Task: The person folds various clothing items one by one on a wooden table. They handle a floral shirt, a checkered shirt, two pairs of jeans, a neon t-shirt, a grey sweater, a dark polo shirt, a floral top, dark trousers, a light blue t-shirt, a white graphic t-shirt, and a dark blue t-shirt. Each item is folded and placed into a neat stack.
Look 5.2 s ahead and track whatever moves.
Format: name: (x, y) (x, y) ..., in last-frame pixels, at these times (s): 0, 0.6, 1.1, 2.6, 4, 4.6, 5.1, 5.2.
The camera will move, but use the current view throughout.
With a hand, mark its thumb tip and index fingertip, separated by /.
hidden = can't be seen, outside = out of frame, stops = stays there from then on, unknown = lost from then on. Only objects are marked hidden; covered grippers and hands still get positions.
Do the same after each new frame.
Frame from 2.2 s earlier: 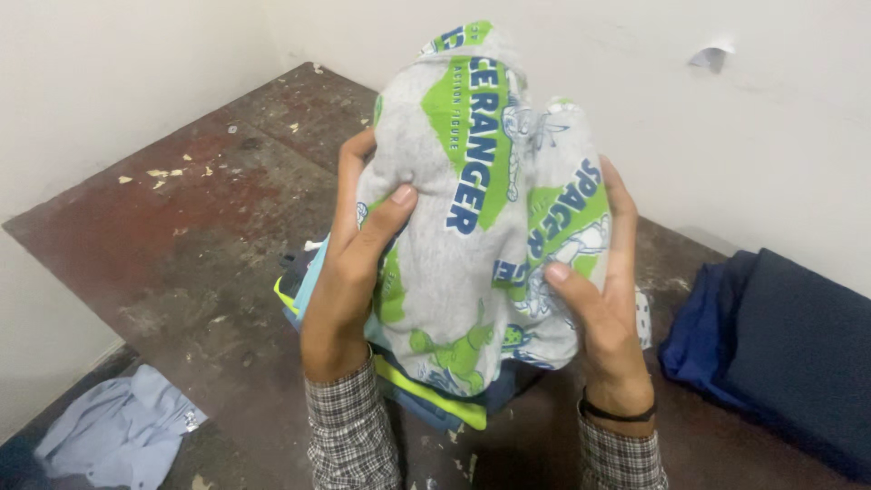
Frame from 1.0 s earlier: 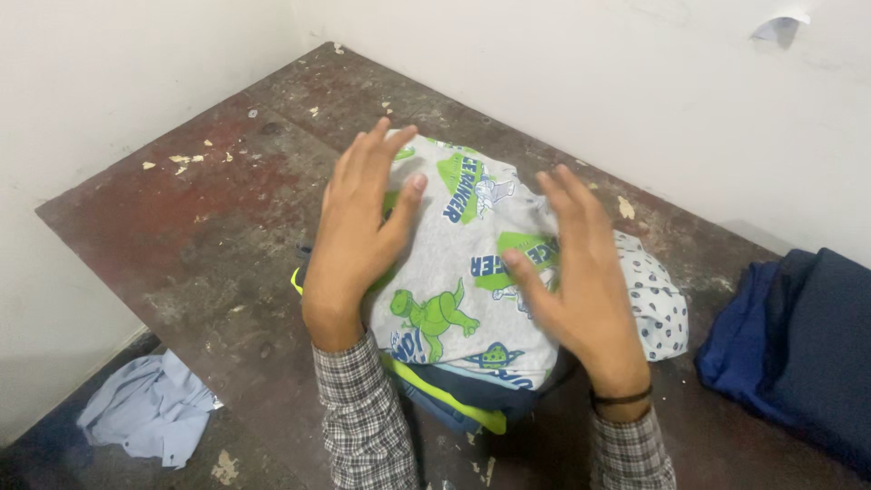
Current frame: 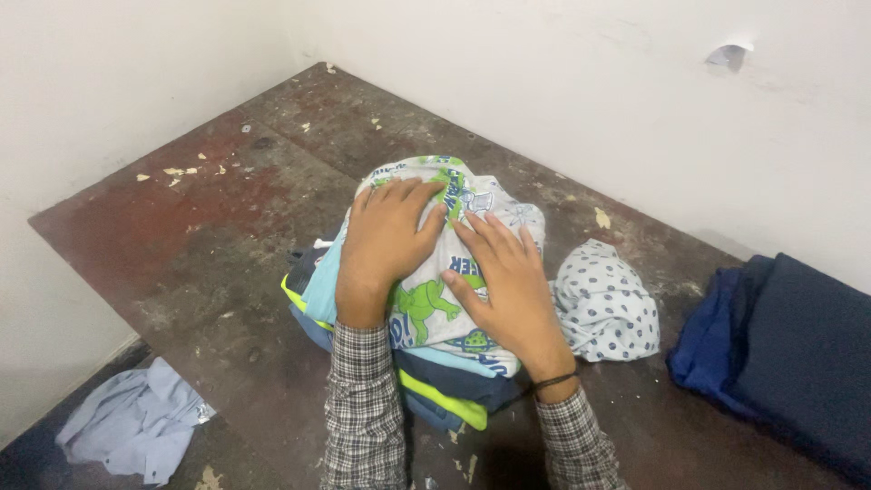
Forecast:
grey Space Ranger graphic t-shirt: (446, 261) (417, 248) stops
folded dark navy trousers: (810, 357) (810, 357) (810, 357) (824, 350) (796, 351) outside (833, 339) (819, 335)
left hand: (439, 209)/(437, 184) (597, 268)/(615, 206) (865, 422)/outside (759, 347)/(727, 292) (768, 318)/(788, 227) (791, 302)/(770, 206) (745, 316)/(715, 189) (728, 324)/(688, 189)
right hand: (445, 277)/(458, 225) (646, 328)/(651, 271) outside outside outside/(829, 380) outside outside outside

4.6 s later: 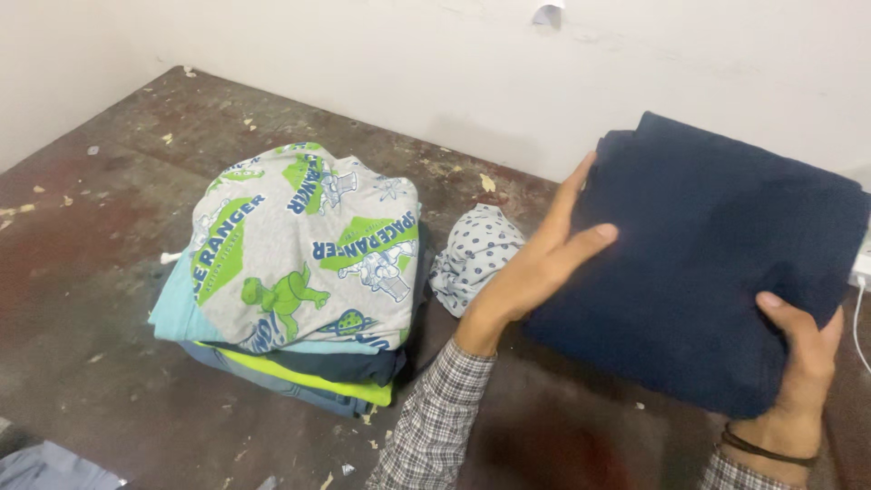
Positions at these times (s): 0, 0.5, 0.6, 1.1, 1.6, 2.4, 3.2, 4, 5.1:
folded dark navy trousers: (708, 265) (651, 261) (639, 259) (493, 181) (433, 182) (337, 256) (347, 255) (346, 257) (276, 253)
left hand: (608, 235)/(588, 157) (560, 251)/(521, 145) (542, 260)/(492, 146) (361, 221)/(239, 87) (281, 234)/(189, 109) (227, 220)/(182, 160) (286, 204)/(272, 168) (302, 211)/(283, 171) (656, 284)/(669, 244)
right hand: (766, 303)/(792, 259) (721, 316)/(748, 277) (705, 312)/(732, 269) (559, 240)/(604, 170) (481, 228)/(542, 133) (365, 239)/(389, 159) (315, 277)/(303, 216) (335, 275)/(329, 232) (757, 285)/(753, 273)

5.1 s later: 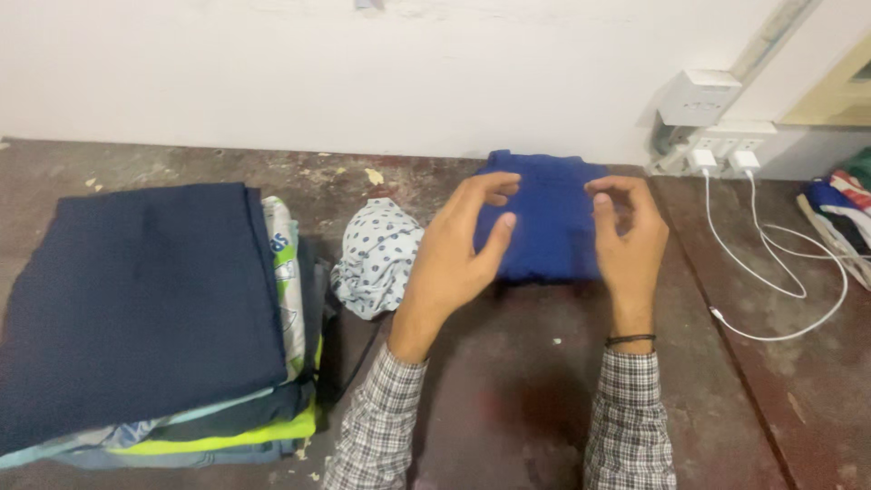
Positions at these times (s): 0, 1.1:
left hand: (508, 221)/(509, 180) (510, 240)/(485, 213)
right hand: (601, 193)/(596, 184) (589, 235)/(603, 219)

